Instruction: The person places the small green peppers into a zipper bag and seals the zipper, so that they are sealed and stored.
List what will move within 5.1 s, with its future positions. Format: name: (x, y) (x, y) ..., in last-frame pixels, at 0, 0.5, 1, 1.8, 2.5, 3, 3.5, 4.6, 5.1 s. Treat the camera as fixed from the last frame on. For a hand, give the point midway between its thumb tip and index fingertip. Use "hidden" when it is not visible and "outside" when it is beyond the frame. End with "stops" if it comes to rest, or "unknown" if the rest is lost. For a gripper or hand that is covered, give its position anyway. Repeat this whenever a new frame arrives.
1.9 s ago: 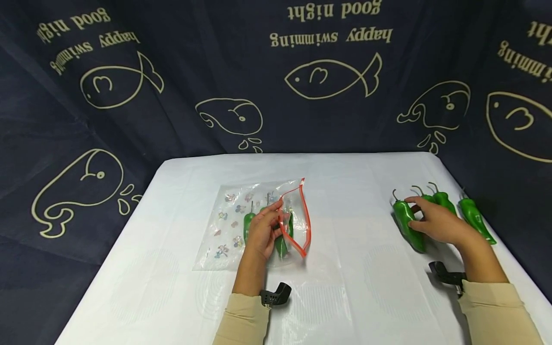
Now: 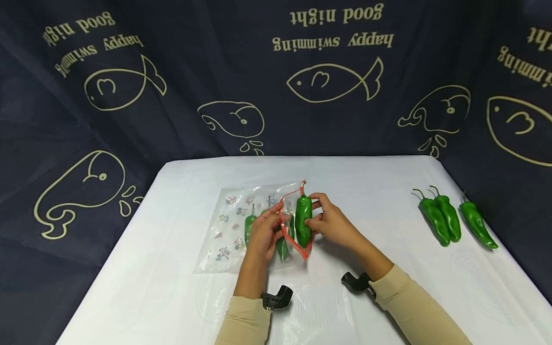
small green pepper: (304, 219) (299, 225) (299, 225) (297, 228) (283, 240) stops
small green pepper: (250, 230) (250, 230) (250, 230) (249, 233) (242, 237) stops
small green pepper: hidden hidden hidden (264, 215) (256, 222) stops
right hand: (307, 211) (302, 217) (301, 218) (300, 222) (297, 221) (333, 205) (393, 194) (433, 208) (431, 209)

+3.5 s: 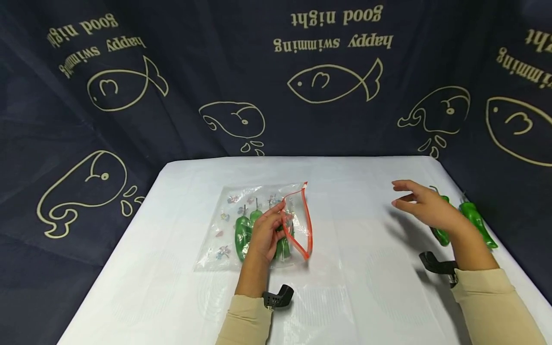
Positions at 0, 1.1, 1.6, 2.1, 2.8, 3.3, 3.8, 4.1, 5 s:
small green pepper: (439, 230) (434, 220) (432, 220) (419, 216) (384, 210) (350, 210) (315, 217) (307, 220) (300, 226)
right hand: (393, 194) (432, 208) (431, 209) (418, 206) (387, 199) (352, 200) (319, 207) (311, 208) (302, 220)

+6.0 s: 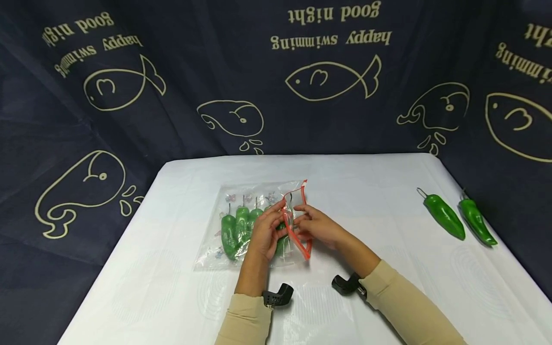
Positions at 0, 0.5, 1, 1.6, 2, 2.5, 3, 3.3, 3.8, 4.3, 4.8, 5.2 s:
small green pepper: (445, 216) (445, 216) (445, 216) (445, 216) (445, 216) (445, 216) (444, 217) (442, 217) (435, 218) (418, 213) (396, 211) (379, 211)
right hand: (297, 218) (303, 215) (329, 203) (386, 190) (425, 190) (440, 195) (442, 203) (440, 204) (432, 205) (416, 200) (396, 199) (380, 201)

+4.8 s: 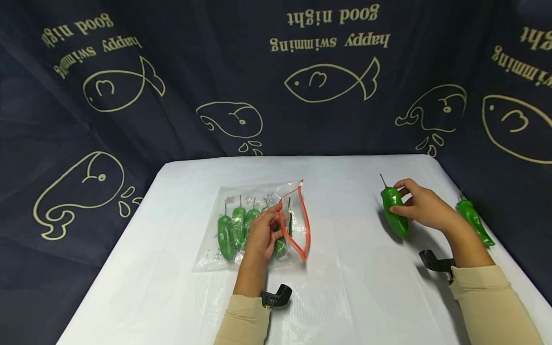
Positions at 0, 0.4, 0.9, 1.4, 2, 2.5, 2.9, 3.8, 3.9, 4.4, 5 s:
small green pepper: (395, 212) (378, 212) (359, 210) (334, 210) (314, 211) (303, 220) (300, 224) (297, 227) (296, 227) (293, 226) (282, 236)
right hand: (394, 200) (378, 202) (360, 202) (336, 201) (317, 201) (307, 209) (303, 215) (300, 216) (300, 216) (301, 216) (296, 216)

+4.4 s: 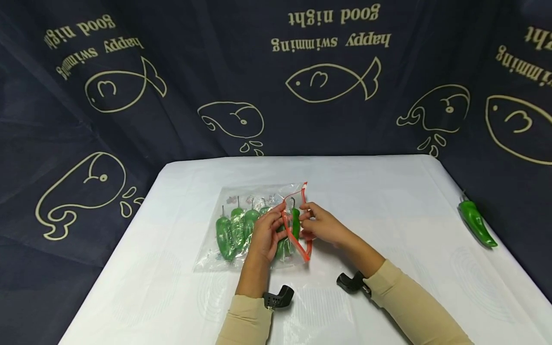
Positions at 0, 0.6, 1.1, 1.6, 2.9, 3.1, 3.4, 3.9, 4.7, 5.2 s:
small green pepper: (294, 227) (283, 237) stops
right hand: (302, 216) (297, 216) (296, 218) (311, 214) (408, 198) (425, 197) (446, 199) (473, 204) (476, 209) (473, 206)

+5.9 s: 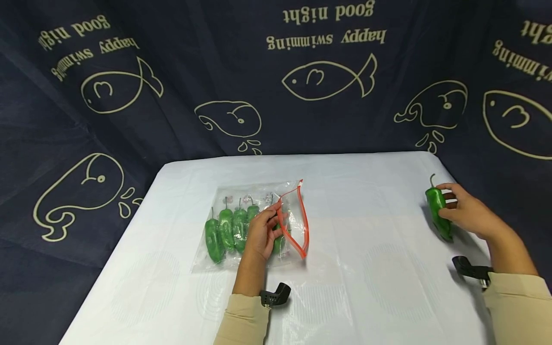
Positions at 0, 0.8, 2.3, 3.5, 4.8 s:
small green pepper: (277, 238) (277, 238) (277, 238) (277, 238) (268, 225)
small green pepper: (439, 212) (399, 206) (309, 209) (294, 224) (290, 224)
right hand: (441, 199) (402, 193) (313, 199) (295, 213) (300, 213)

